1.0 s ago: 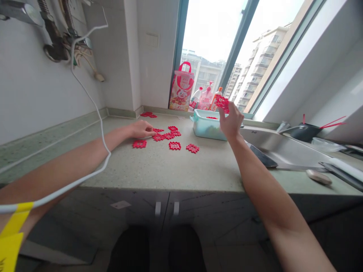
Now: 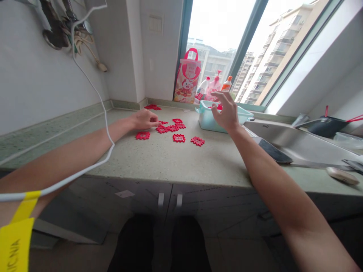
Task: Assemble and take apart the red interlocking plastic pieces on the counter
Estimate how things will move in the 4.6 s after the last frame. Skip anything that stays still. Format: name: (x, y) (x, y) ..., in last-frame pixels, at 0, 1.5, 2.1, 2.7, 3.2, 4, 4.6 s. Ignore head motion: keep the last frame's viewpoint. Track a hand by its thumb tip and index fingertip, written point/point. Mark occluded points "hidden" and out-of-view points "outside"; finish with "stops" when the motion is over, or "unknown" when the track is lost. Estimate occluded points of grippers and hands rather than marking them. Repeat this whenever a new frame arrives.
red interlocking plastic piece: (179, 138) (179, 140) (179, 138) (179, 136) (180, 135) (182, 132) (180, 129)
red interlocking plastic piece: (162, 122) (168, 128) hidden hidden hidden hidden hidden
left hand: (159, 124)/(153, 127) (174, 135)/(177, 130) (174, 142)/(178, 130) (175, 141)/(177, 131) (174, 141)/(180, 129) stops
right hand: (216, 106)/(209, 94) (178, 141)/(175, 131) (178, 141)/(176, 134) (178, 143)/(174, 131) (179, 144)/(175, 129) (180, 143)/(177, 126) (180, 139)/(176, 123)

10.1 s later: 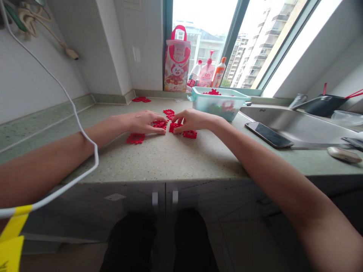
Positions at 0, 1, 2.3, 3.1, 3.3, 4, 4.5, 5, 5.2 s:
red interlocking plastic piece: (175, 128) (176, 126) (184, 104) (209, 92) (208, 93) hidden hidden hidden hidden
red interlocking plastic piece: (162, 125) (161, 124) (165, 123) (163, 123) (162, 123) (170, 114) (189, 88) (203, 91) (204, 89)
left hand: (167, 133)/(169, 127) (165, 133)/(169, 127) (165, 126)/(166, 128) (163, 128)/(166, 130) (163, 129)/(166, 129) (164, 128)/(173, 124) (167, 132)/(172, 121) (165, 125)/(162, 125) (162, 127)/(157, 125)
right hand: (174, 132)/(172, 127) (174, 131)/(174, 125) (181, 111)/(179, 103) (204, 92)/(208, 95) (201, 92)/(201, 89) (174, 115)/(172, 117) (200, 88)/(196, 88) (210, 89)/(209, 89) (211, 91)/(209, 91)

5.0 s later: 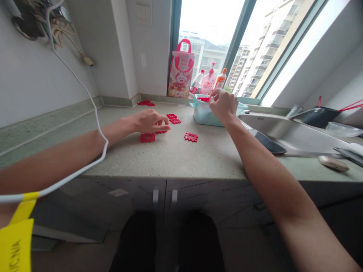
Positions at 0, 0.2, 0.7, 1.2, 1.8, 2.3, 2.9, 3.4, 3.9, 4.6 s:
red interlocking plastic piece: (191, 138) (191, 138) (191, 138) (189, 140) (186, 138) (187, 134) (183, 134) stops
left hand: (168, 128)/(165, 128) (166, 130)/(161, 128) (163, 134)/(151, 133) stops
right hand: (211, 97)/(210, 98) (212, 99)/(210, 99) (191, 119)/(194, 123) (183, 132)/(192, 135) (181, 134)/(186, 135) (187, 132)/(188, 132) (183, 135)/(184, 133) stops

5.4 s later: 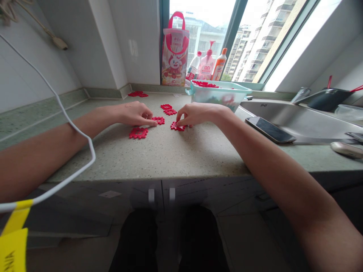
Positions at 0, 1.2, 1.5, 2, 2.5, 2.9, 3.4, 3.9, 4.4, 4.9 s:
red interlocking plastic piece: (178, 126) (178, 127) (177, 127) (177, 127) (177, 127) (177, 127) (177, 127) (177, 127) (169, 123) (163, 122)
red interlocking plastic piece: (170, 112) (170, 112) (170, 112) (170, 112) (170, 112) (176, 115) (178, 116) (168, 121) (167, 120) (161, 120)
red interlocking plastic piece: (158, 120) (156, 120) (154, 120) (146, 118) stops
red interlocking plastic piece: hidden hidden hidden hidden (138, 117) (144, 114) (148, 116) stops
left hand: (157, 126)/(143, 125) (157, 125)/(143, 125) (156, 125)/(143, 126) (152, 118)/(147, 121) (145, 115)/(138, 116) (147, 119)/(136, 120) (148, 119)/(145, 119) stops
right hand: (178, 127)/(177, 125) (176, 128)/(178, 126) (178, 117)/(176, 118) (180, 111)/(176, 109) (175, 116)/(171, 113) (177, 118)/(180, 117) (177, 117)/(179, 114) (163, 126)/(165, 123) (163, 127)/(161, 124) (158, 127)/(156, 123)

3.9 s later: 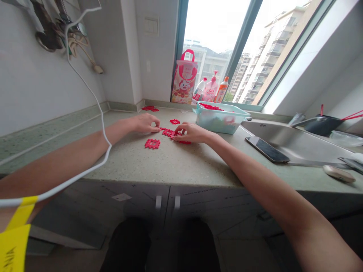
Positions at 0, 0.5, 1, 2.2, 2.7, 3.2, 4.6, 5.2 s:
red interlocking plastic piece: (183, 141) (178, 136) (173, 135) (175, 135) (175, 136) (171, 143) (180, 137) (176, 135)
red interlocking plastic piece: (177, 134) (176, 133) (172, 133) (173, 133) (174, 134) (170, 141) (179, 135) (175, 133)
red interlocking plastic piece: (168, 133) (168, 133) (168, 133) (168, 133) (168, 133) (168, 133) (168, 133) (158, 133)
right hand: (173, 139)/(174, 136) (173, 139)/(171, 136) (168, 139)/(167, 135) (171, 139)/(167, 136) (171, 139)/(167, 137) (170, 147)/(164, 144) (182, 140)/(183, 136) (178, 137)/(175, 132)

